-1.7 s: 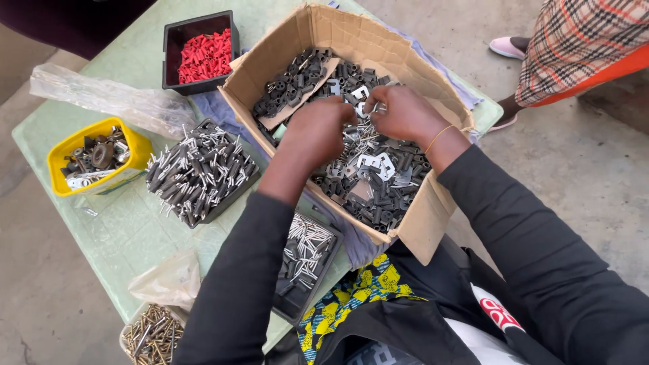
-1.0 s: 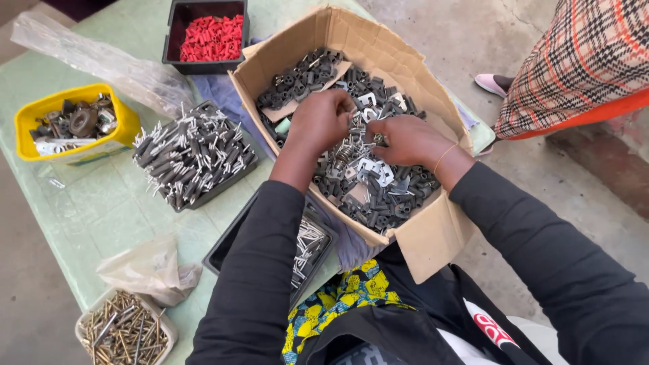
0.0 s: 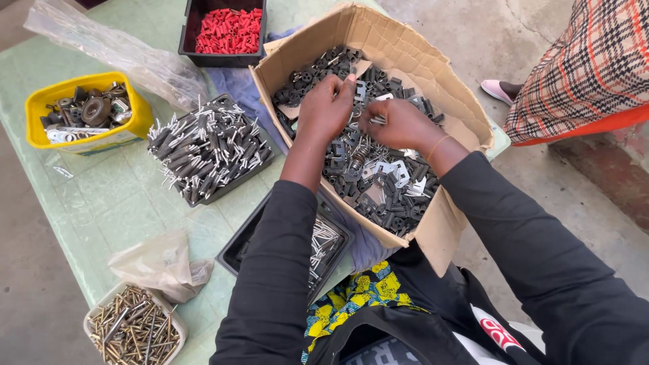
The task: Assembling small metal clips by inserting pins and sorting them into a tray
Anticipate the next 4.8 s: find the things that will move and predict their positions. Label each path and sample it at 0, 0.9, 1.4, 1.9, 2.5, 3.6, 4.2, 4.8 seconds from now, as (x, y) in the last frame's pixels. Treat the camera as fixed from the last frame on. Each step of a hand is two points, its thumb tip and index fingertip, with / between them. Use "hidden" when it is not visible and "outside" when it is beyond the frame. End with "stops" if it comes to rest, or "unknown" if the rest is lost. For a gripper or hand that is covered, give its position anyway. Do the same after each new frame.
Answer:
small bunch of silver pins: (376, 121) (385, 148) (384, 113) (388, 118) (381, 93) (339, 110) (340, 110) (347, 111)
left hand: (353, 78)/(349, 97) (358, 71)/(360, 104) (344, 53)/(361, 82) (362, 98)/(355, 84) (330, 76)/(352, 97) (328, 83)/(350, 86) (331, 89)/(345, 90) (334, 90)/(354, 88)
right hand: (362, 127)/(363, 124) (379, 165)/(377, 160) (377, 99)/(373, 92) (381, 97)/(370, 88) (387, 64)/(378, 59) (350, 111)/(353, 106) (348, 118)/(345, 106) (356, 106)/(350, 96)

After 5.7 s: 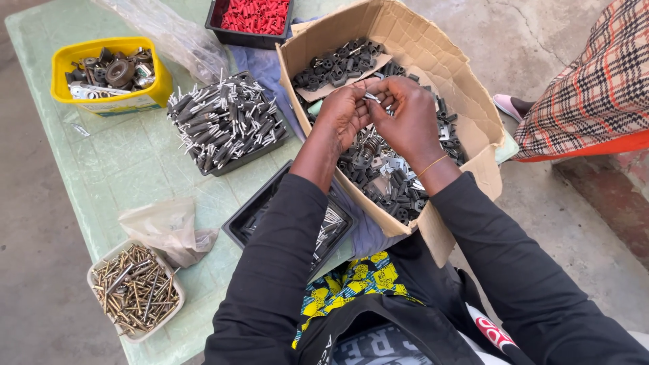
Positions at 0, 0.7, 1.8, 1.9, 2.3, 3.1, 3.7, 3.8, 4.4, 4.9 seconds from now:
small bunch of silver pins: (371, 97) (372, 96) (393, 96) (391, 95) (335, 161) (281, 218) (296, 216) stops
small black clip sleeve: hidden hidden hidden hidden (307, 187) (271, 227) (276, 228) stops
left hand: (369, 85)/(378, 77) (366, 87)/(376, 84) (349, 140)/(345, 140) (354, 139)/(352, 137) (314, 191)/(309, 182) (278, 229)/(272, 222) (281, 230)/(278, 224) (282, 230)/(278, 224) stops
right hand: (369, 100)/(370, 90) (374, 96)/(374, 84) (393, 99)/(395, 87) (393, 100)/(396, 87) (345, 166)/(344, 148) (290, 219)/(283, 212) (297, 221)/(289, 209) (300, 221)/(292, 210) (300, 216)/(294, 211) (305, 216)/(298, 212)

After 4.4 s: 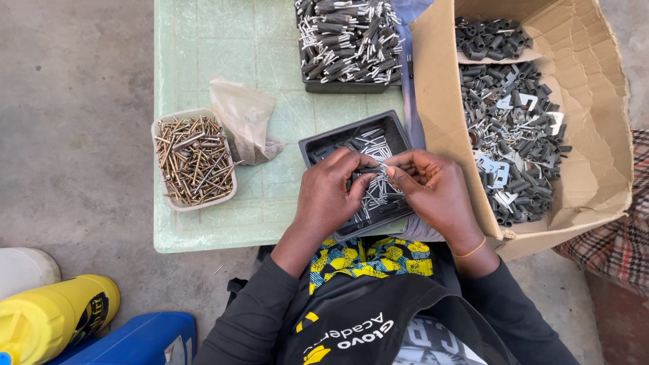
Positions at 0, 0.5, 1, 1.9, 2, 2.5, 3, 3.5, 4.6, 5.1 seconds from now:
small bunch of silver pins: (385, 167) (385, 171) (393, 170) (388, 155) (388, 154) (383, 160) (384, 156) (397, 164) (391, 167) (389, 167)
right hand: (389, 170)/(385, 161) (392, 172)/(385, 165) (397, 169)/(387, 160) (396, 153)/(390, 146) (394, 152)/(389, 146) (389, 153)/(383, 147) (391, 153)/(389, 146) (413, 150)/(403, 138) (398, 163)/(398, 160) (400, 159)/(399, 160)

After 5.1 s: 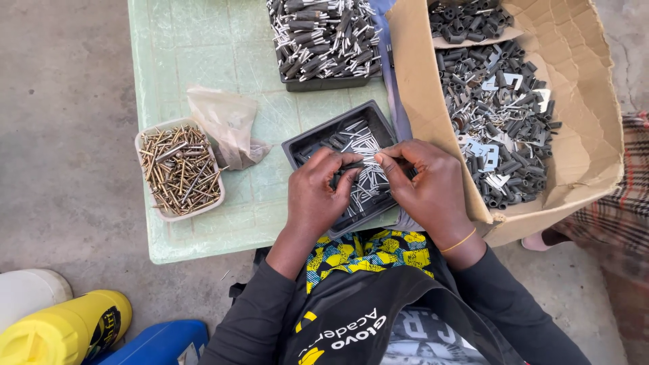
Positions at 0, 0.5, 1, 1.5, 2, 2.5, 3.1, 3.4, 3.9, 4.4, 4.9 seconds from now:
small bunch of silver pins: (371, 160) (371, 163) (376, 169) (371, 170) (370, 170) (386, 161) (409, 148) (413, 164) (383, 170) (330, 158) (360, 159)
small black clip sleeve: (354, 165) (355, 167) (359, 171) (358, 172) (357, 174) (372, 162) (394, 145) (400, 161) (369, 171) (318, 170) (342, 160)
left hand: (358, 168)/(360, 160) (360, 170)/(362, 161) (361, 174)/(367, 165) (360, 175)/(367, 166) (361, 176)/(364, 168) (319, 137)/(317, 127) (299, 174)/(290, 154) (296, 160)/(293, 135) (317, 141)/(317, 130) (281, 174)/(287, 155) (369, 182)/(373, 174)
right hand: (381, 152)/(380, 152) (384, 161)/(380, 161) (383, 162)/(383, 174) (382, 166)/(383, 181) (378, 162)/(379, 186) (378, 136)/(373, 159) (416, 140)/(403, 165) (421, 152)/(408, 178) (391, 170)/(394, 175) (338, 152)/(342, 145) (474, 206)/(469, 180)

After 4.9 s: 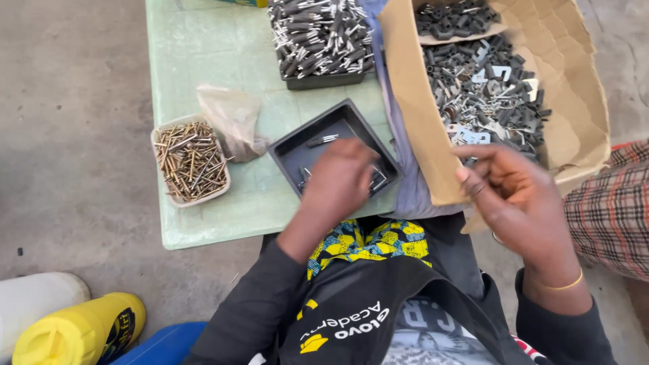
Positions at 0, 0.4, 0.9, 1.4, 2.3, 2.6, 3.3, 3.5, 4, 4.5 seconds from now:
shallow black plastic tray: (335, 160) (358, 160) (335, 175) stops
small bunch of silver pins: (331, 138) (331, 138) (331, 138) (347, 152) (365, 178) (361, 173) (360, 158) (364, 161) (361, 160) (361, 171)
small black clip sleeve: (315, 142) (315, 142) (315, 142) (331, 159) (359, 189) (358, 187) (355, 169) (360, 170) (358, 170) (356, 178)
small black plastic ring piece: hidden hidden hidden (409, 176) (406, 171) (416, 168) (401, 158) (396, 159) (399, 161) (393, 170)
left hand: (365, 170)/(369, 163) (417, 199)/(397, 188) (381, 220)/(366, 213) (326, 156)/(335, 143) (364, 179)/(362, 165) (361, 178)/(359, 147) (361, 173)/(357, 156) (365, 177)/(359, 159) (367, 175)/(357, 157) (369, 181)/(358, 162)
right hand: (456, 179)/(450, 155) (452, 187)/(446, 165) (403, 186)/(395, 162) (399, 179)/(394, 159) (371, 159)/(377, 155) (389, 150)/(390, 151) (373, 147)/(375, 146) (368, 149)/(370, 147) (368, 152)/(370, 145) (365, 164)/(363, 157)

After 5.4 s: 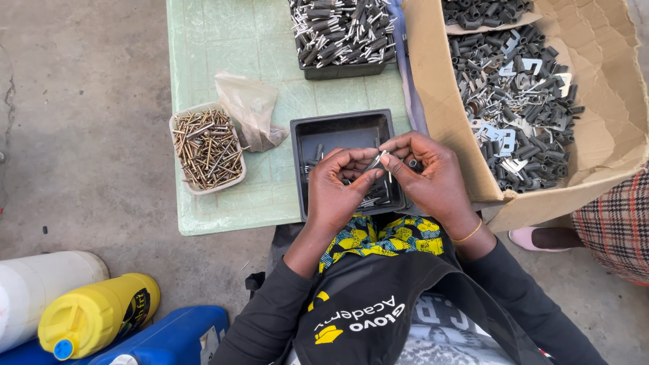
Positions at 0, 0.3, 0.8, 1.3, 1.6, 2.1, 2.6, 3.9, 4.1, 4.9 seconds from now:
small bunch of silver pins: (379, 158) (384, 155) (383, 158) (382, 159) (384, 163) (386, 165) (388, 167) (340, 72) outside hidden
small black clip sleeve: (372, 167) (373, 162) (369, 162) (370, 164) (371, 167) (373, 168) (375, 172) (328, 85) outside hidden
small black plastic ring piece: (414, 164) (423, 159) (436, 158) (430, 165) (429, 165) (427, 165) (418, 166) (421, 166) (420, 167) (412, 143)
left hand: (382, 169)/(374, 148) (374, 168)/(372, 152) (374, 165)/(370, 152) (377, 168)/(371, 155) (376, 170)/(373, 156) (376, 173)/(375, 157) (380, 177)/(378, 160) (341, 88)/(332, 72) outside (340, 125)/(344, 105)
right hand: (383, 154)/(382, 145) (393, 145)/(396, 130) (399, 141)/(408, 137) (391, 146)/(404, 146) (388, 148)/(403, 149) (390, 151)/(404, 157) (394, 150)/(398, 162) (394, 156)/(395, 141) (393, 157)/(392, 145) (406, 153)/(399, 121)

